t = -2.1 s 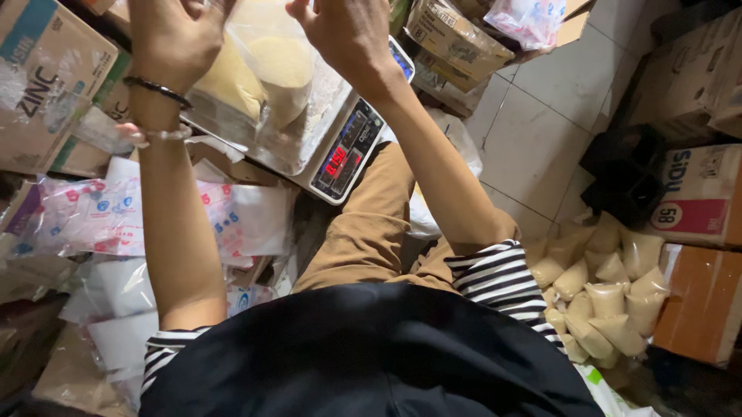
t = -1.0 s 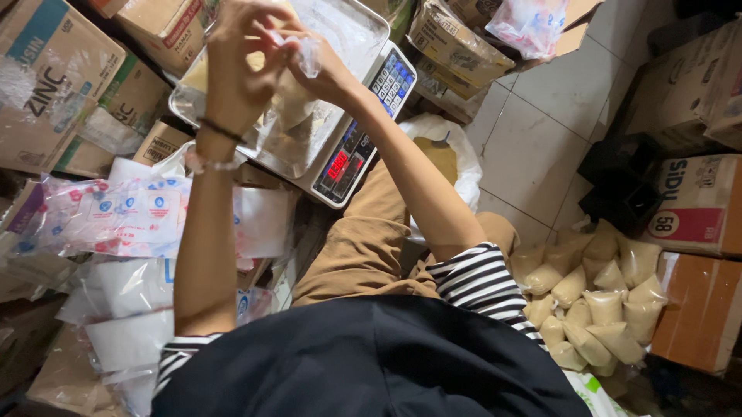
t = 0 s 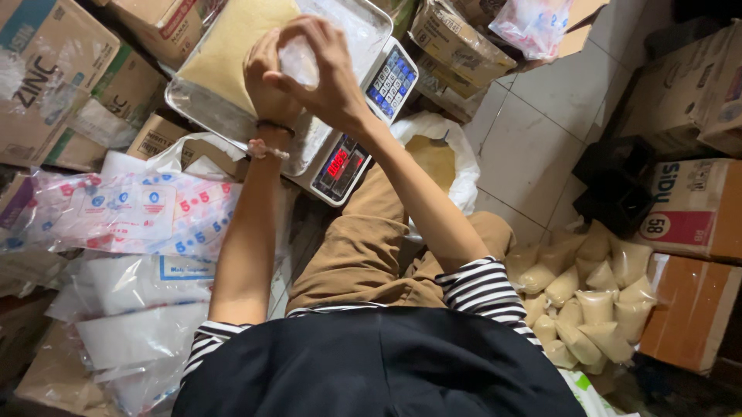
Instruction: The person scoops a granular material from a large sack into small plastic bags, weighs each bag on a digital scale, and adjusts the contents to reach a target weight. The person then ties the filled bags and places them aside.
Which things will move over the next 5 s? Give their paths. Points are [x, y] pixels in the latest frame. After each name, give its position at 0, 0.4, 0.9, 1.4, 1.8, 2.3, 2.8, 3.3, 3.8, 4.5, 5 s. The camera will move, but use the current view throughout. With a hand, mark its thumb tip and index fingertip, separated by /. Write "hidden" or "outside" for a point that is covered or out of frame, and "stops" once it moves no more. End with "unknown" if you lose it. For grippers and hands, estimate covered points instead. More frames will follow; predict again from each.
small plastic bag of yellow granules: [294, 93] [297, 93] [300, 89] [309, 79] [303, 85] [304, 82] [307, 88] [310, 90] [308, 86] [305, 96] [301, 100]
left hand: [299, 46]/[288, 32] [277, 36]/[288, 30] [295, 28]/[301, 49] [300, 33]/[309, 57] [307, 36]/[304, 55] [309, 39]/[306, 56] [314, 50]/[313, 54] [317, 52]/[315, 59] [324, 46]/[321, 55] [307, 65]/[313, 72] [305, 73]/[311, 70]
right hand: [269, 79]/[291, 33] [244, 64]/[296, 21] [285, 59]/[292, 62] [299, 88]/[304, 104] [308, 80]/[308, 63] [305, 85]/[303, 62] [290, 71]/[284, 68] [279, 112]/[281, 108] [291, 91]/[291, 92] [332, 2]/[322, 18] [317, 67]/[312, 49]

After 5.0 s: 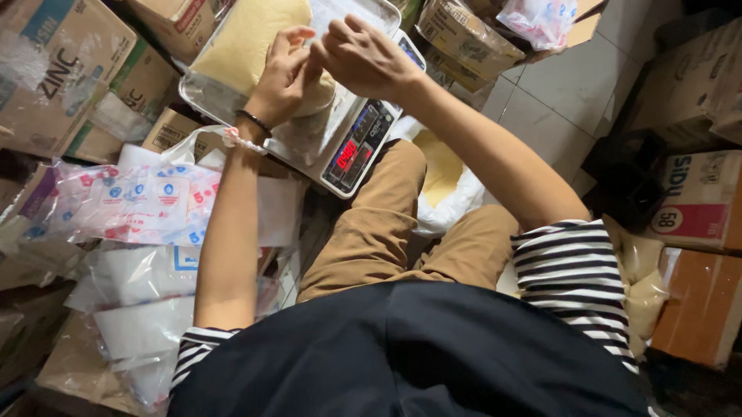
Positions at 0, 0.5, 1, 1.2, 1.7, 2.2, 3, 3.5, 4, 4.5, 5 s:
left hand: [314, 67]/[319, 65] [318, 49]/[316, 58] [316, 57]/[320, 56] [314, 62]/[317, 60] [302, 50]/[299, 44] [312, 34]/[295, 38] [293, 80]/[293, 86] [301, 73]/[287, 80] [287, 79]/[276, 73] [275, 87]/[283, 71] [282, 77]/[286, 69]
right hand: [326, 61]/[321, 43] [334, 47]/[337, 44] [325, 31]/[324, 28] [320, 26]/[323, 23] [311, 30]/[311, 25] [312, 28]/[305, 39] [303, 89]/[299, 100] [294, 95]/[286, 79] [297, 77]/[323, 39] [291, 85]/[305, 38] [297, 72]/[296, 62]

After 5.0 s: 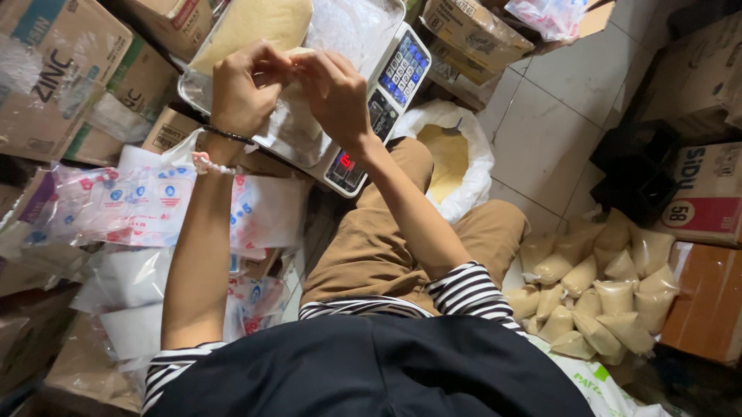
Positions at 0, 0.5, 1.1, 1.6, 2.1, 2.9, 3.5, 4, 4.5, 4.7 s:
small plastic bag of yellow granules: [298, 95] [295, 95] [306, 93] [306, 95] [309, 92] [312, 91] [312, 83] [317, 89] stops
left hand: [283, 73]/[287, 65] [292, 71]/[289, 64] [301, 65]/[305, 59] [299, 61]/[297, 59] [305, 79]/[306, 65] [315, 75]/[315, 56] [321, 80]/[319, 65] stops
right hand: [299, 68]/[298, 58] [302, 67]/[304, 62] [319, 72]/[319, 67] [313, 83]/[312, 71] [318, 73]/[317, 61] [319, 59]/[323, 62] [322, 59]/[320, 76] [313, 61]/[316, 63] [309, 59]/[310, 70] [309, 53]/[319, 74]

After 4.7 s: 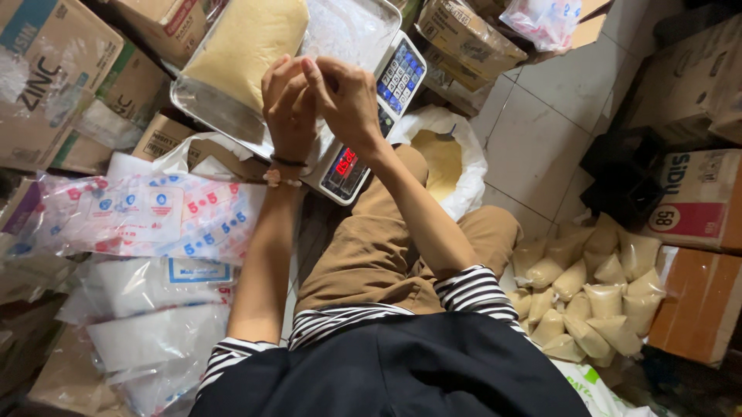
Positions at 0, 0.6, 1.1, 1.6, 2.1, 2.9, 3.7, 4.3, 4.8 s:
small plastic bag of yellow granules: [311, 95] [303, 95] [303, 94] [304, 99] [313, 118] [362, 156] [397, 183] [421, 202] [445, 228]
left hand: [317, 83]/[314, 72] [258, 100]/[281, 70] [263, 102]/[284, 79] [265, 108]/[280, 82] [273, 132]/[290, 107] [319, 164]/[339, 141] [378, 194]/[353, 168] [379, 193]/[403, 181] [409, 207]/[434, 204]
right hand: [305, 60]/[315, 81] [348, 67]/[323, 69] [344, 87]/[324, 89] [348, 90]/[325, 86] [366, 108]/[340, 96] [423, 162]/[396, 143] [462, 206]/[437, 181] [486, 231]/[459, 205] [516, 271]/[491, 244]

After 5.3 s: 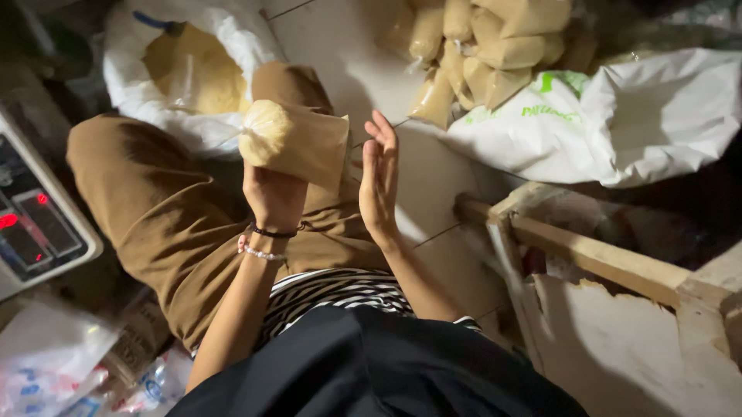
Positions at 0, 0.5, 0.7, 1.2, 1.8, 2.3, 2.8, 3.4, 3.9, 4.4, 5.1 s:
small plastic bag of yellow granules: [294, 141] [359, 146] [380, 151] [438, 124] [550, 85] stops
left hand: [246, 146]/[277, 121] [318, 124]/[352, 119] [343, 119]/[377, 122] [421, 90]/[430, 99] [533, 95]/[536, 95] [453, 115]/[456, 110] [433, 114]/[446, 112] [392, 124]/[408, 117] [316, 146]/[334, 131] [238, 198]/[247, 172] [164, 263]/[144, 248]
right hand: [373, 143]/[377, 116] [424, 170]/[397, 151] [434, 179]/[411, 157] [468, 176]/[446, 148] [519, 143]/[509, 108] [469, 139]/[452, 111] [457, 140]/[438, 109] [427, 141]/[404, 112] [367, 138]/[336, 112] [284, 160]/[253, 148] [174, 257]/[149, 235]

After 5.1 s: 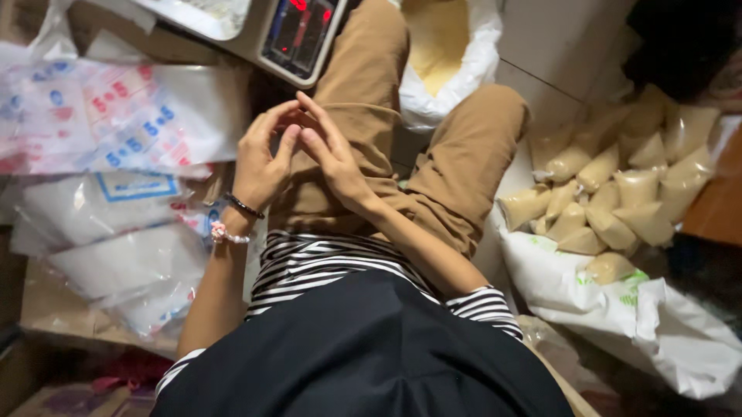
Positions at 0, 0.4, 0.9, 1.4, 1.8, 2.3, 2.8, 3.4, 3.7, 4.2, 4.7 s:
empty clear plastic bag: hidden hidden hidden [265, 121] [337, 96] [454, 80] [409, 105] [397, 119] [396, 129] [406, 133] [415, 130]
left hand: [295, 128]/[294, 104] [238, 149]/[228, 106] [262, 159]/[228, 103] [246, 137]/[224, 96] [291, 130]/[277, 90] [453, 137]/[446, 91] [388, 93]/[379, 91] [412, 79]/[401, 87] [393, 91]/[409, 109] [401, 84]/[418, 116] [402, 81]/[410, 108]
right hand: [305, 132]/[299, 97] [249, 131]/[262, 119] [265, 120]/[265, 118] [306, 127]/[311, 128] [383, 115]/[376, 99] [424, 115]/[429, 111] [421, 114]/[440, 130] [408, 109]/[403, 123] [415, 110]/[408, 128] [439, 104]/[428, 114] [437, 101]/[434, 106]

